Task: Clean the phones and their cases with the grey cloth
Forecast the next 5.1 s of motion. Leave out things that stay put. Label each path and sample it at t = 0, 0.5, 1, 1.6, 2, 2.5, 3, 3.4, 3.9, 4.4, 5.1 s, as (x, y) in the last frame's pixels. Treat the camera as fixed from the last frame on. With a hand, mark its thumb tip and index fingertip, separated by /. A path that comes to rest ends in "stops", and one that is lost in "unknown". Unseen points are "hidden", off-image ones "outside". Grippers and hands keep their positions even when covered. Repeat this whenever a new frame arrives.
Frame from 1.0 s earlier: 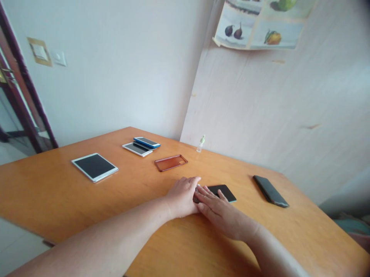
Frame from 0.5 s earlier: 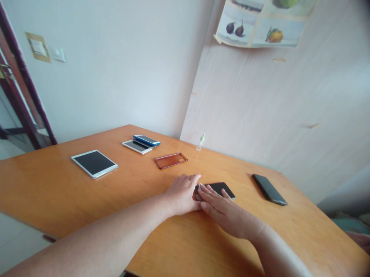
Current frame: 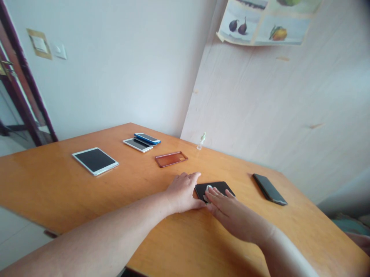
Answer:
teal smartphone: (214, 190) (215, 191) (212, 191) (213, 191) (211, 191) (214, 190) (217, 188) (222, 184) (214, 185) (220, 199) (214, 189)
small grey cloth: (209, 189) (216, 195) (217, 188) (221, 184) (216, 184) (218, 187) (211, 189) (218, 184) (226, 178) (221, 181) (227, 181)
left hand: (204, 205)/(200, 176) (205, 206)/(201, 177) (205, 205)/(201, 177) (204, 205)/(200, 174) (202, 202)/(201, 176) (203, 201)/(201, 189) (204, 198)/(201, 192) (205, 189)/(200, 190) (204, 182)/(200, 188) (206, 199)/(204, 186) (203, 200)/(204, 187)
right hand: (211, 207)/(205, 196) (219, 206)/(213, 199) (219, 198)/(213, 190) (221, 189)/(217, 181) (217, 193)/(212, 185) (218, 198)/(212, 191) (215, 200)/(207, 197) (213, 193)/(206, 192) (230, 180)/(221, 177) (222, 182)/(217, 179) (230, 180)/(226, 182)

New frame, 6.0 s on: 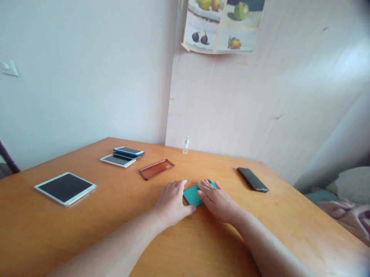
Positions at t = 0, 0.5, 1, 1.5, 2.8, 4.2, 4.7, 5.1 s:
small grey cloth: hidden hidden (203, 189) (199, 195) hidden (216, 188) (203, 188) (201, 192)
right hand: (199, 193)/(196, 186) (199, 195)/(198, 185) (198, 204)/(199, 193) (199, 208)/(197, 202) (200, 191)/(199, 183) (208, 198)/(209, 199) (202, 200)/(198, 194) (248, 180)/(256, 177)

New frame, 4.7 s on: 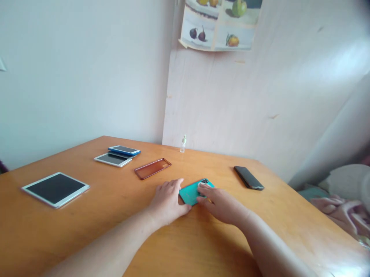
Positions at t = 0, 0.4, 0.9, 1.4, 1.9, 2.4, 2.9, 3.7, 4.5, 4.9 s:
right hand: (200, 199)/(196, 193) (245, 178)/(253, 175) (257, 176)/(256, 184) unknown

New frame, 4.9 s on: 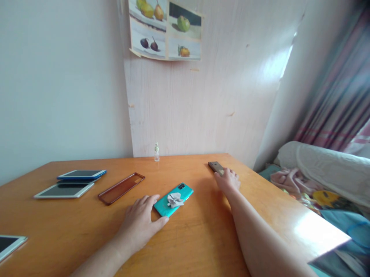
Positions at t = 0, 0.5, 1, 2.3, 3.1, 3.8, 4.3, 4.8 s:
small grey cloth: (175, 200) (175, 200) (180, 190) (189, 190) (183, 200) (177, 200) (177, 198) (182, 196)
right hand: (216, 173)/(222, 171) (186, 191)/(183, 193) (177, 205)/(174, 195) (187, 201)/(185, 192) (183, 201)/(182, 203) (180, 201)/(178, 204) (180, 199)/(182, 202) (184, 196)/(186, 200)

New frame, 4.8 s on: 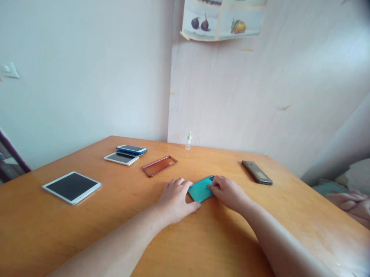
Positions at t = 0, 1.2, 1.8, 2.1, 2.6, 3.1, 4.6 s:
teal smartphone: (204, 189) (210, 183) (205, 182) (203, 184) (205, 184) stops
small grey cloth: (212, 186) (223, 173) (212, 174) (203, 175) (202, 176) (201, 177) (197, 180)
left hand: (198, 205)/(193, 189) (197, 189)/(195, 192) stops
right hand: (214, 187)/(215, 191) (224, 171)/(223, 177) (215, 173)/(213, 178) (212, 175)/(210, 180) (210, 177)/(208, 181) (211, 176)/(209, 181) (207, 179)/(205, 182)

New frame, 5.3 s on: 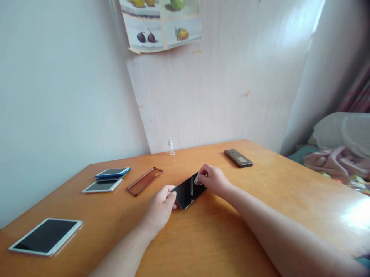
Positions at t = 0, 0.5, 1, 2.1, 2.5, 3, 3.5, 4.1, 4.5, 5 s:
small grey cloth: (198, 180) (194, 185) hidden (196, 181) (189, 191) (191, 185) (191, 181) (198, 172) (183, 194) (182, 198)
left hand: (177, 193)/(180, 192) (178, 197)/(178, 193) (184, 210)/(174, 185) (186, 211)/(177, 185) (186, 211)/(178, 187) (186, 211)/(178, 187) (186, 211)/(179, 188) (185, 210)/(179, 187) (186, 211)/(180, 191) (186, 210)/(179, 191)
right hand: (202, 176)/(201, 176) (194, 185)/(195, 189) unknown

